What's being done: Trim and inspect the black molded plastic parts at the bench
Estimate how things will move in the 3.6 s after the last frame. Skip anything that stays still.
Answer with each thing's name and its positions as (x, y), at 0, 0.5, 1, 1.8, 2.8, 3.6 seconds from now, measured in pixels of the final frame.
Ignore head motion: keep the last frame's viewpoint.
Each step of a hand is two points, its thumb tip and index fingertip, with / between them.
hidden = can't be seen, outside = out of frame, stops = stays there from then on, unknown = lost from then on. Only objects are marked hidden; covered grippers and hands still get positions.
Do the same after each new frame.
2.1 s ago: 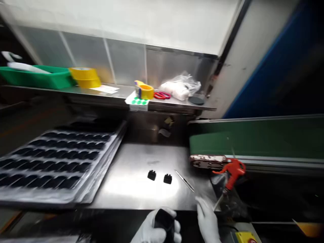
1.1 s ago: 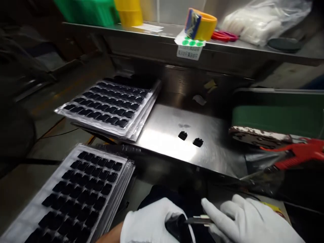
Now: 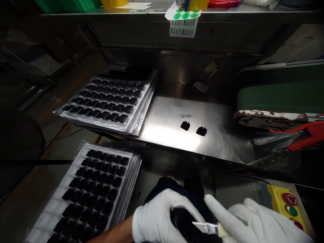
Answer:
black molded plastic part: (185, 223) (190, 203) (194, 194) (166, 189) (195, 199) outside
trimming knife with pale handle: hidden hidden (201, 206) (221, 139) (224, 137) (224, 137)
left hand: outside/(205, 237) outside/(210, 223) (217, 226)/(206, 199) (181, 208)/(179, 185) (209, 224)/(210, 197) outside

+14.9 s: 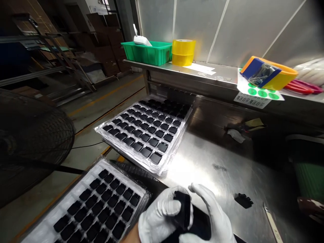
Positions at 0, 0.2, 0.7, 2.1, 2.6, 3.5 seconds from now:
black molded plastic part: (183, 209) (184, 223) (185, 197) (185, 205) (188, 199) (224, 191)
left hand: (184, 207)/(192, 209) (176, 216)/(190, 226) (193, 209)/(189, 193) (187, 213)/(196, 211) (193, 207)/(189, 186) (226, 187)/(232, 193)
right hand: (181, 233)/(194, 189) (178, 238)/(189, 195) (185, 211)/(189, 189) (200, 201)/(193, 201) (191, 214)/(198, 215) (229, 208)/(218, 174)

